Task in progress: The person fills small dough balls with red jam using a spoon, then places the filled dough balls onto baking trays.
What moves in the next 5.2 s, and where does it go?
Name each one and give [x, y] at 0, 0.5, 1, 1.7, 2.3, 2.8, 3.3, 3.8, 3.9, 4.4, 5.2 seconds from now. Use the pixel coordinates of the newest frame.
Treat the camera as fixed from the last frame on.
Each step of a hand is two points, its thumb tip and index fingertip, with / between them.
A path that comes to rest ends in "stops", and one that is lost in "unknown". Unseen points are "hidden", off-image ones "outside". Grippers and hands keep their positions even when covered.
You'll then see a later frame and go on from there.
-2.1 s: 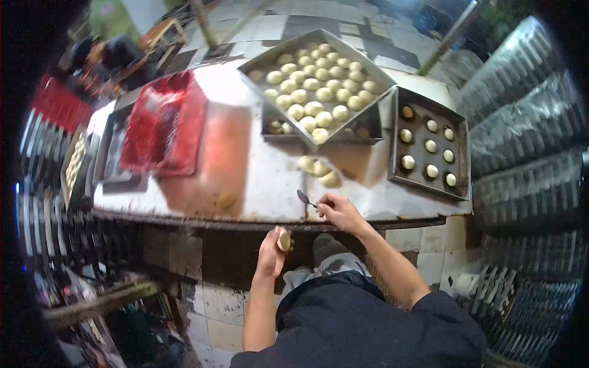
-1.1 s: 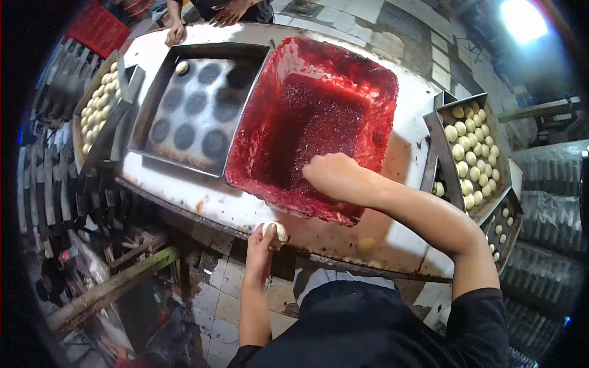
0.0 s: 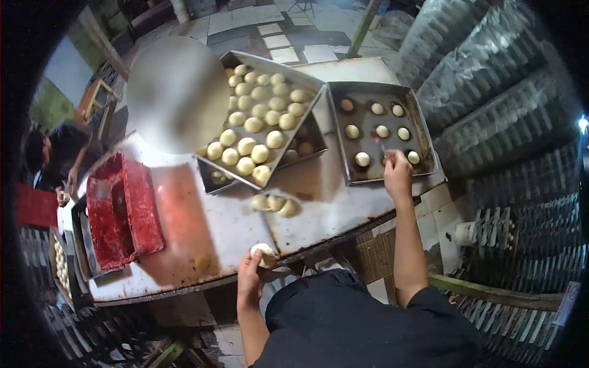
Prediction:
metal spoon: [384, 150] [384, 145] [329, 198] hidden hidden hidden hidden hidden hidden hidden [332, 195]
metal baking tray with dark round marks: hidden hidden hidden [447, 363] [447, 363] [447, 363] [440, 360] [459, 359] [463, 351] [442, 321] [436, 179]
pale dough ball: [264, 255] [247, 278] [292, 274] [447, 340] [469, 321] [466, 334] [463, 345] [460, 355] [450, 363] outside [374, 364]
left hand: [258, 250]/[265, 248] [241, 272]/[247, 269] [294, 276]/[291, 273] [451, 342]/[444, 340] [471, 321]/[469, 321] [485, 341]/[482, 339] [465, 357]/[463, 356] [461, 357]/[458, 356] [453, 362]/[449, 362] outside [374, 364]/[372, 359]
right hand: [389, 160]/[388, 154] [393, 156]/[393, 154] [342, 216]/[342, 208] [426, 361]/[423, 359] [399, 355]/[394, 354] [418, 360]/[417, 357] [423, 360]/[421, 360] [450, 359]/[446, 357] [454, 352]/[450, 349] [454, 337]/[446, 337] [455, 227]/[451, 230]

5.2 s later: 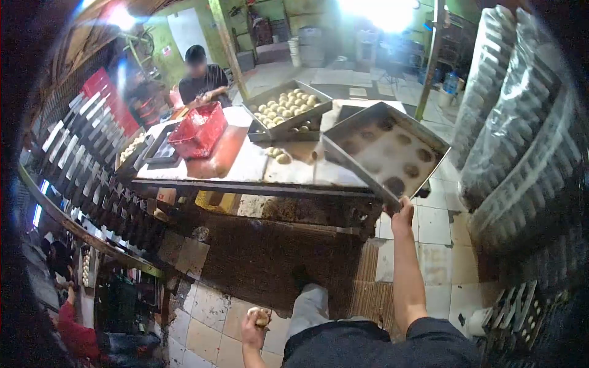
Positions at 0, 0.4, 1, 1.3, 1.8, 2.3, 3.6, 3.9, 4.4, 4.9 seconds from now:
metal spoon: [314, 165] [314, 165] [314, 165] [314, 165] [314, 165] [314, 165] hidden hidden [190, 138] [238, 161]
metal baking tray with dark round marks: [387, 154] [375, 132] [387, 139] [391, 137] [386, 126] stops
metal baking tray with nine buns: [348, 115] [348, 115] [353, 137] [363, 142] [367, 149] stops
pale dough ball: [259, 316] [249, 210] [253, 185] [255, 175] [258, 159] [263, 148] [181, 156] [180, 157] [184, 141] [202, 153]
left hand: [258, 312]/[261, 309] [249, 201]/[253, 211] [340, 146]/[339, 149] [354, 143]/[353, 146] [263, 157]/[263, 165] [265, 149]/[270, 154] [185, 159]/[188, 163] [183, 161]/[186, 164] [186, 143]/[190, 144] [197, 152]/[203, 151]
right hand: [401, 198]/[396, 199] [379, 164]/[375, 166] [408, 163]/[414, 166] [411, 153]/[414, 157] [397, 141]/[401, 143] [278, 145]/[280, 149] [192, 142]/[193, 142] [193, 143]/[195, 144] [184, 130]/[185, 131] [235, 155]/[236, 155]

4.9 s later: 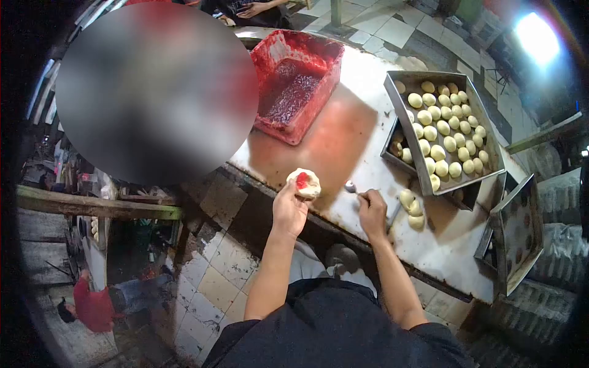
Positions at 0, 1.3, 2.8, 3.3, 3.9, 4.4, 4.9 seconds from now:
metal spoon: [355, 191] [372, 202] [372, 202] [372, 202] [293, 96] [280, 104] [269, 110]
pale dough ball: [304, 184] [373, 303] [506, 234] [505, 224] stops
pale dough ball: hidden [415, 215] [415, 215] [362, 200] [291, 180] [270, 190] [275, 176]
left hand: [292, 178]/[303, 172] [379, 322]/[388, 311] [459, 242]/[461, 222] [334, 210]/[326, 194] [277, 154]/[285, 160] [255, 165]/[264, 162] [252, 149]/[260, 148]
right hand: [360, 197]/[362, 198] [384, 329]/[388, 324] [514, 236]/[522, 227] [422, 216]/[421, 218] [302, 93]/[299, 88] [271, 113]/[274, 114] [266, 97]/[264, 98]

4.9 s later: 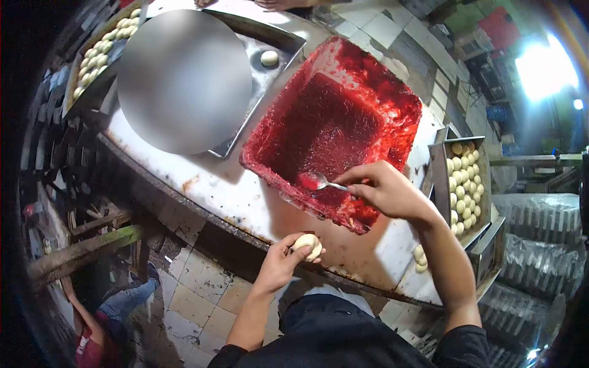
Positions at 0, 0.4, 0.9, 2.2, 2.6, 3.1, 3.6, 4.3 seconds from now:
metal spoon: [327, 184] [368, 249] [392, 253] stops
pale dough ball: [307, 247] [354, 244] [375, 291] [413, 337] [418, 320] [457, 291] [479, 270] [478, 272]
pale dough ball: [421, 267] [421, 267] [421, 267] [421, 267] [421, 267] [421, 267] [423, 263] [382, 321]
left hand: [310, 246]/[315, 239] [365, 258]/[374, 254] [403, 324]/[401, 308] [430, 349]/[430, 343] [440, 326]/[437, 327] [465, 308]/[470, 300] [424, 277]/[433, 265] [388, 329]/[388, 317]
right hand: [352, 189]/[341, 181] [386, 272]/[387, 267] [402, 268]/[403, 260] [432, 353]/[434, 351] [439, 330]/[439, 327] [457, 307]/[454, 301] [487, 275]/[487, 273] [434, 306]/[432, 303]

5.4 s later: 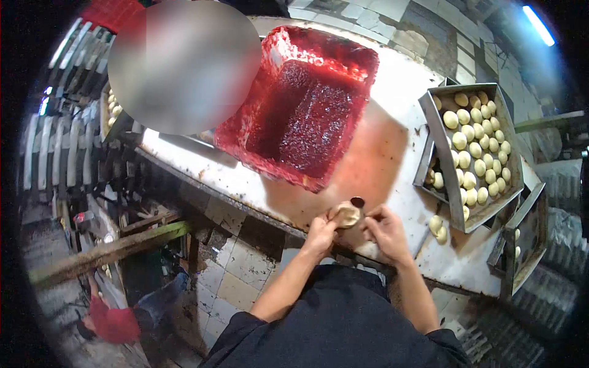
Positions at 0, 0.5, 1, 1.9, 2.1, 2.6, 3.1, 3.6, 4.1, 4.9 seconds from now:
metal spoon: [360, 208] [335, 184] [307, 158] [389, 227] [397, 231] stops
pale dough ball: [345, 215] [281, 205] [271, 206] [355, 287] [341, 330] [354, 362] [436, 345] [438, 300] [480, 288] [517, 274]
pale dough ball: [441, 235] [441, 235] [441, 235] [441, 235] [441, 235] [441, 235] [441, 235] [441, 235] [441, 235] [446, 282]
left hand: [344, 211]/[348, 211] [277, 195]/[285, 201] [263, 203]/[274, 203] [362, 313]/[359, 279] [342, 348]/[337, 325] outside [442, 353]/[447, 343] [450, 301]/[449, 300] [499, 291]/[501, 287] [448, 284]/[446, 283]
right hand: [366, 221]/[367, 218] [290, 152]/[293, 151] [293, 148]/[289, 147] [384, 269]/[384, 247] [352, 352]/[343, 331] outside [443, 348]/[446, 344] [451, 304]/[451, 300] [497, 290]/[493, 283] [496, 284]/[495, 282]

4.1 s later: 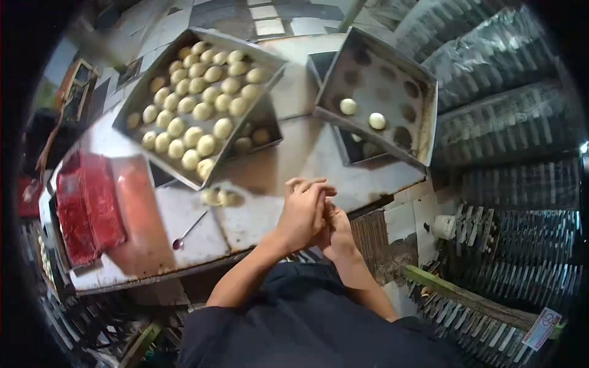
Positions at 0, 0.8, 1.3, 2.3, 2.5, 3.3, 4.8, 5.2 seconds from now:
metal spoon: [189, 231] [189, 231] [189, 231] [141, 227] [84, 235] [98, 240] [184, 219] [184, 219]
pale dough ball: [315, 211] [405, 140] stops
pale dough ball: [228, 198] [278, 236] [181, 284] hidden hidden [100, 276] outside [248, 347]
left hand: [327, 202]/[332, 192] [278, 237]/[279, 236] [185, 279]/[189, 271] [110, 265]/[113, 256] [109, 266]/[112, 257] [98, 279]/[102, 273] outside [252, 356]/[239, 343]
right hand: [329, 201]/[315, 197] [310, 199]/[306, 197] [167, 285]/[164, 278] [130, 243]/[130, 238] [75, 241]/[72, 238] [83, 244]/[84, 243] outside [258, 352]/[250, 347]

